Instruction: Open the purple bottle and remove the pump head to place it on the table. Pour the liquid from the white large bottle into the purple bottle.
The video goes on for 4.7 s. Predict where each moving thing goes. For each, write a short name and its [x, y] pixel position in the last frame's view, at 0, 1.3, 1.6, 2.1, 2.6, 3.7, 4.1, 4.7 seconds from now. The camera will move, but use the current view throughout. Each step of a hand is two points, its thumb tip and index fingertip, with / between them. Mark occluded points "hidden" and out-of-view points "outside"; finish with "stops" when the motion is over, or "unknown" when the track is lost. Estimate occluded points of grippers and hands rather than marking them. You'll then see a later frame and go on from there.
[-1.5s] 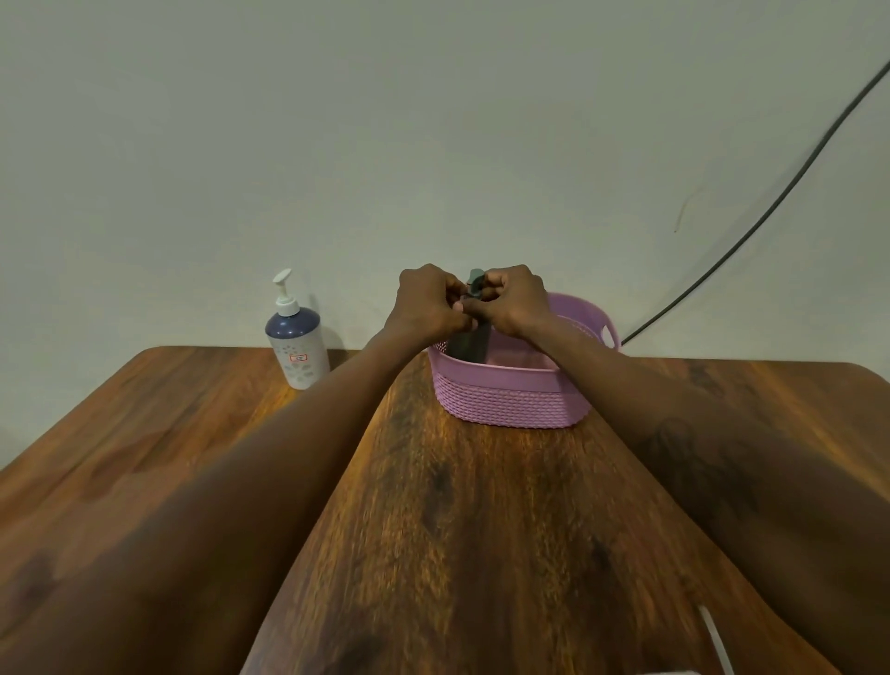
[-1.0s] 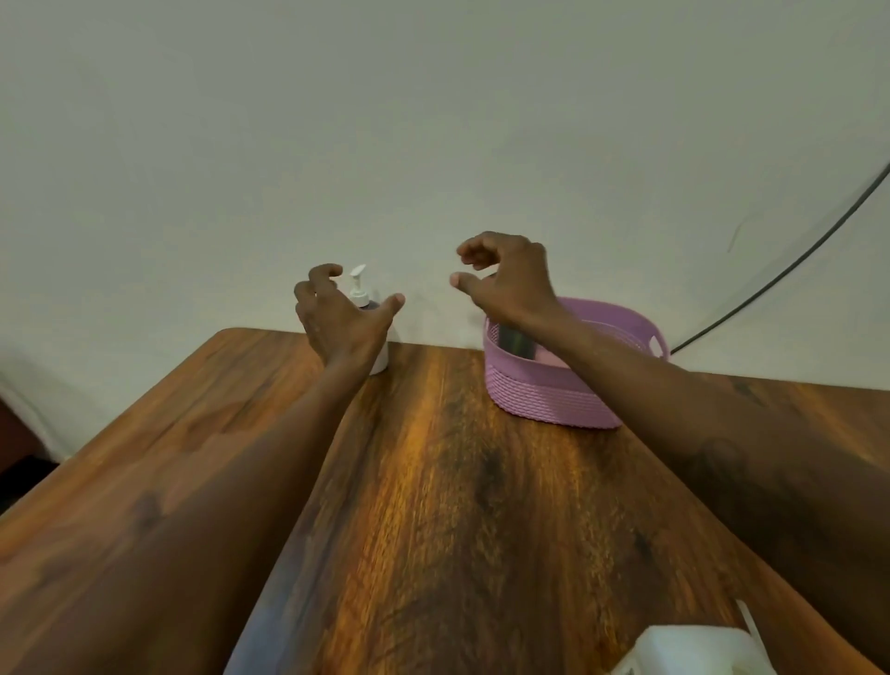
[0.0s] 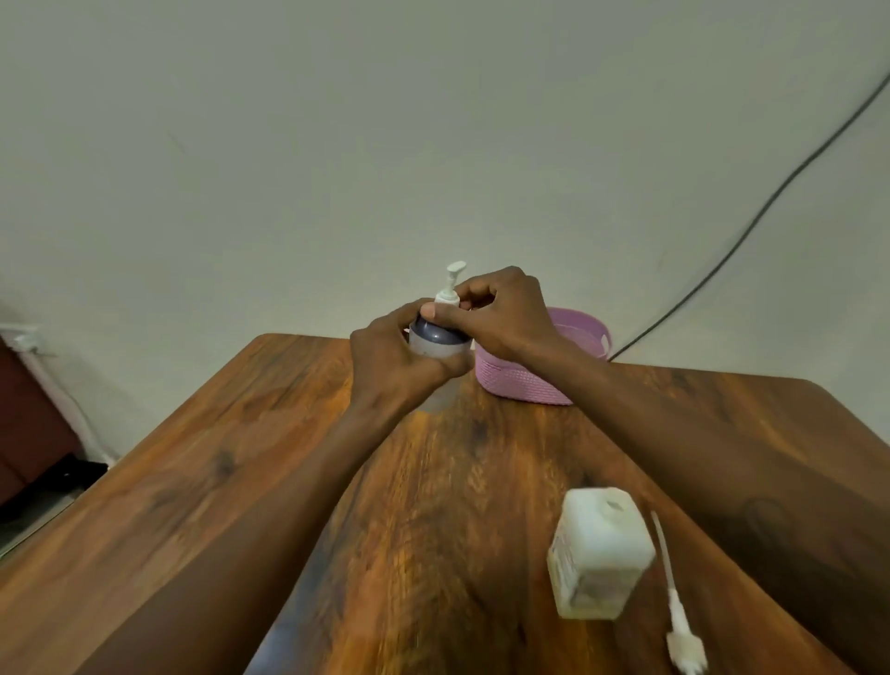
purple bottle with white label: [439, 359] outside outside outside outside outside outside outside
white pump head with short tube: [449, 290] outside outside outside outside outside stops
large white rectangular bottle: [598, 553] [598, 553] [598, 553] [598, 553] [598, 553] [624, 517] [647, 515] [664, 496]
left hand: [472, 353]/[449, 309] outside/[494, 593] outside/[455, 592] [433, 667]/[393, 550] outside/[428, 547] outside/[520, 538] outside/[539, 553] outside/[542, 558]
right hand: [426, 307]/[444, 309] [493, 626]/[492, 542] [550, 589]/[531, 497] [523, 640]/[496, 618] outside/[498, 660] [603, 609]/[630, 482] [624, 591]/[640, 496] [636, 559]/[630, 485]

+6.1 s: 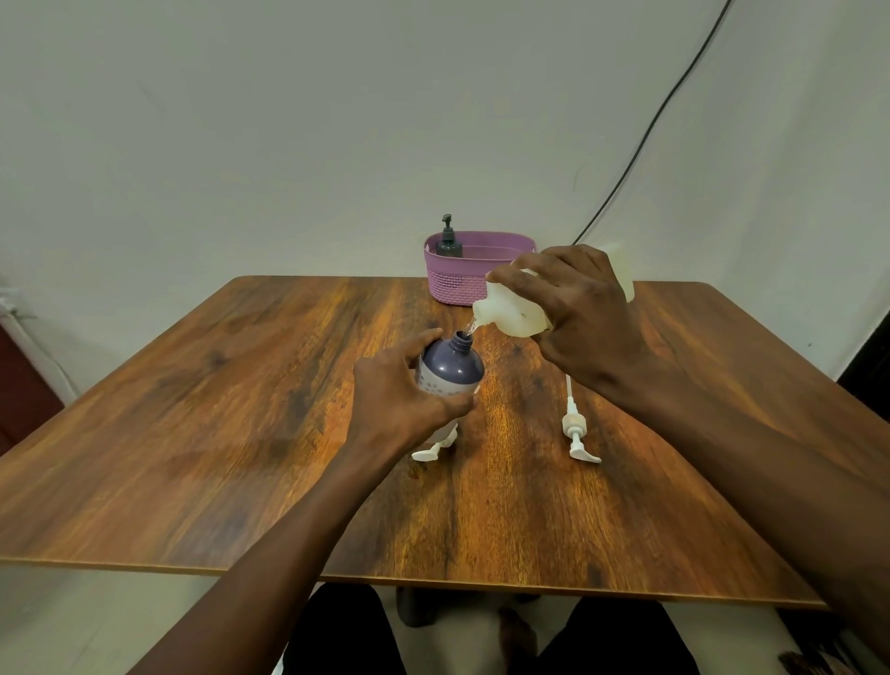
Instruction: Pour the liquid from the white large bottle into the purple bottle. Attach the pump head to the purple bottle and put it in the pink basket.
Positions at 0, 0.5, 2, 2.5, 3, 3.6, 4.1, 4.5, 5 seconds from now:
purple bottle with white label: [448, 383] [447, 384] [451, 387] [453, 388] [451, 391] [419, 385] [411, 388] [381, 398] [387, 400]
white pump head with short tube: [441, 444] [441, 444] [441, 444] [441, 444] [441, 444] [441, 444] [441, 444] [428, 455] [420, 291]
large white rectangular bottle: [551, 294] [551, 290] [543, 291] [541, 289] [537, 308] [523, 377] stops
left hand: [476, 397]/[442, 330] [474, 400]/[443, 332] [478, 401]/[449, 334] [479, 402]/[448, 336] [481, 402]/[447, 341] [448, 392]/[406, 329] [438, 397]/[401, 335] [408, 405]/[370, 346] [415, 407]/[380, 351]
right hand: [530, 328]/[507, 268] [530, 325]/[504, 268] [533, 321]/[490, 279] [528, 320]/[484, 284] [515, 342]/[485, 287] [505, 378]/[528, 319] [493, 367]/[509, 303] [460, 454]/[426, 442] [468, 282]/[472, 263]

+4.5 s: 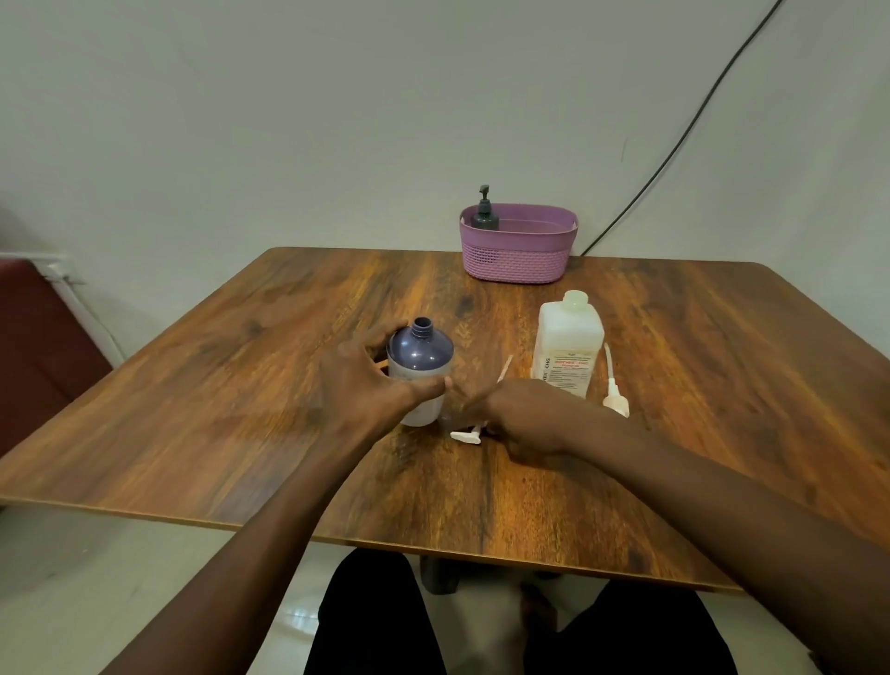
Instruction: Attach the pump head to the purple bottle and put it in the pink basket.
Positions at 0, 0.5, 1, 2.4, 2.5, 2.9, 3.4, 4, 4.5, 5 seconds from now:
purple bottle with white label: [420, 370] [425, 373] [456, 372] [522, 341] [529, 336] [557, 273] [565, 158] [548, 181] [545, 211] [548, 215]
white pump head with short tube: [476, 429] [513, 242] [533, 234] [567, 241] [573, 230] [597, 151] [596, 68] [557, 131] [549, 175] [555, 181]
left hand: [448, 379]/[410, 317] [454, 381]/[419, 323] [482, 382]/[450, 317] [553, 343]/[516, 276] [561, 332]/[519, 268] [585, 277]/[545, 222] [600, 164]/[564, 130] [566, 178]/[546, 167] [551, 223]/[539, 215] [554, 228]/[540, 218]
right hand: [495, 431]/[461, 418] [518, 251]/[522, 231] [528, 247]/[526, 225] [504, 276]/[535, 244] [509, 256]/[530, 233] [546, 228]/[560, 197] [560, 128]/[581, 111] [545, 159]/[559, 148] [541, 205]/[551, 196] [548, 206]/[557, 198]

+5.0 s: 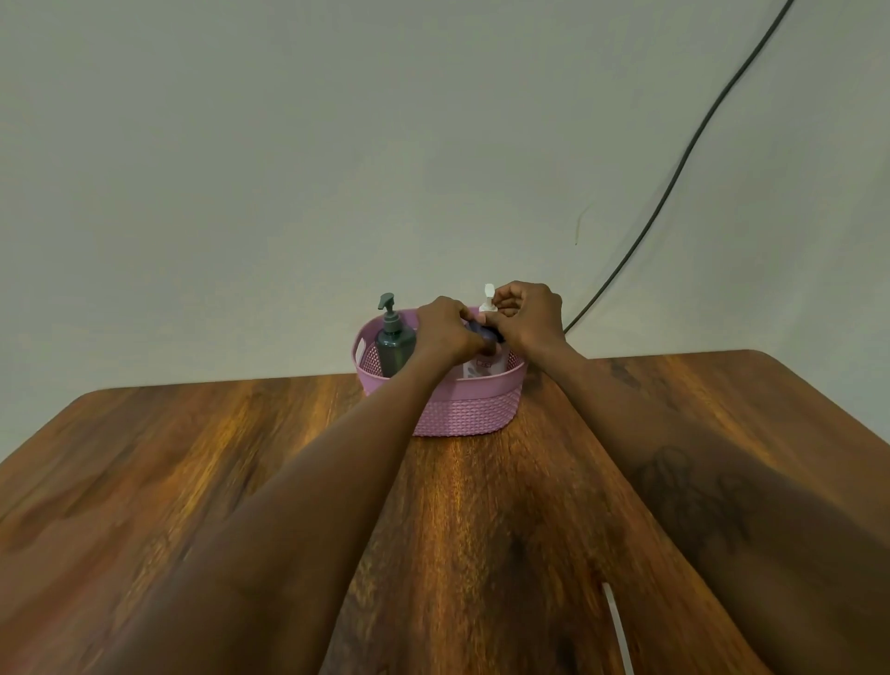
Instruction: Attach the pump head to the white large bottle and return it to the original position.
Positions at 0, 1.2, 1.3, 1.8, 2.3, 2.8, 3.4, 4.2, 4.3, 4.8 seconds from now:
large white rectangular bottle: hidden outside outside [474, 663] [432, 639] [470, 655] outside outside outside outside
white pump head with long tube: [619, 629] [619, 629] [607, 672] [581, 551] [544, 437] [550, 438] [564, 433] [572, 414] [578, 420] [573, 397]
left hand: [496, 350]/[474, 333] outside outside outside/[442, 639] outside/[404, 621] outside/[452, 659] unknown
right hand: [483, 317]/[495, 303] outside outside outside unknown

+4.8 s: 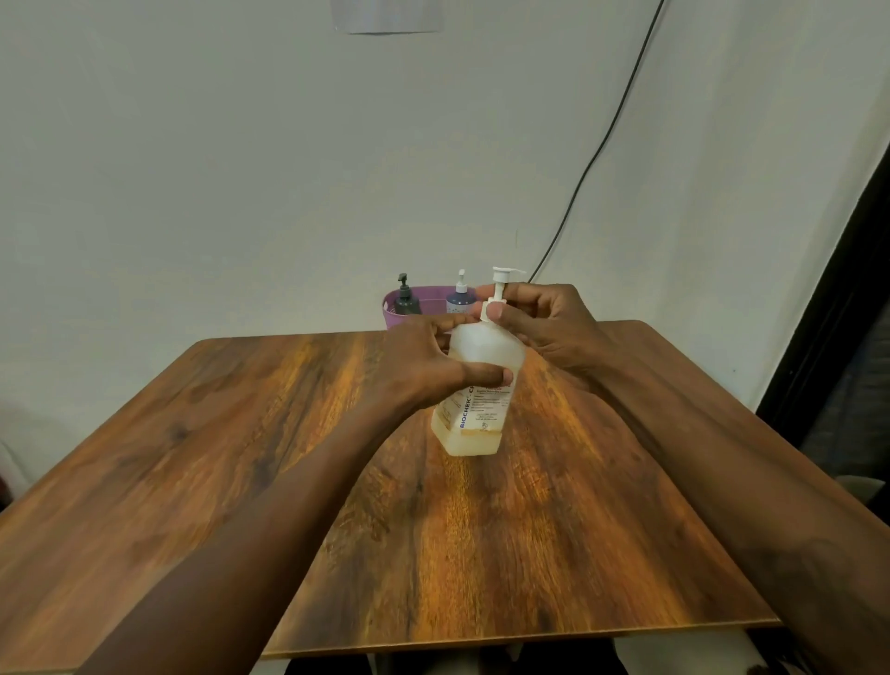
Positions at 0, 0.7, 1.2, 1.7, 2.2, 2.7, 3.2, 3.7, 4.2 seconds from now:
large white rectangular bottle: [478, 387] [501, 387] [506, 376] [511, 377] [507, 372] [511, 337] [532, 299] stops
white pump head with long tube: [495, 305] [508, 297] [515, 294] [518, 290] [510, 296] [520, 278] [536, 259] [542, 266] [537, 268]
left hand: [504, 363]/[475, 317] [522, 366]/[494, 318] [530, 360]/[504, 317] [523, 365]/[499, 316] [519, 367]/[505, 325] [522, 318]/[512, 309] [547, 295]/[529, 273] [546, 291]/[532, 275] [539, 294]/[527, 278]
right hand: [490, 310]/[481, 300] [502, 312]/[505, 298] [511, 293]/[496, 290] [504, 298]/[505, 283] [503, 305]/[513, 279] [510, 300]/[528, 252] [529, 267]/[540, 255] [538, 272]/[547, 263] [534, 274]/[541, 266]

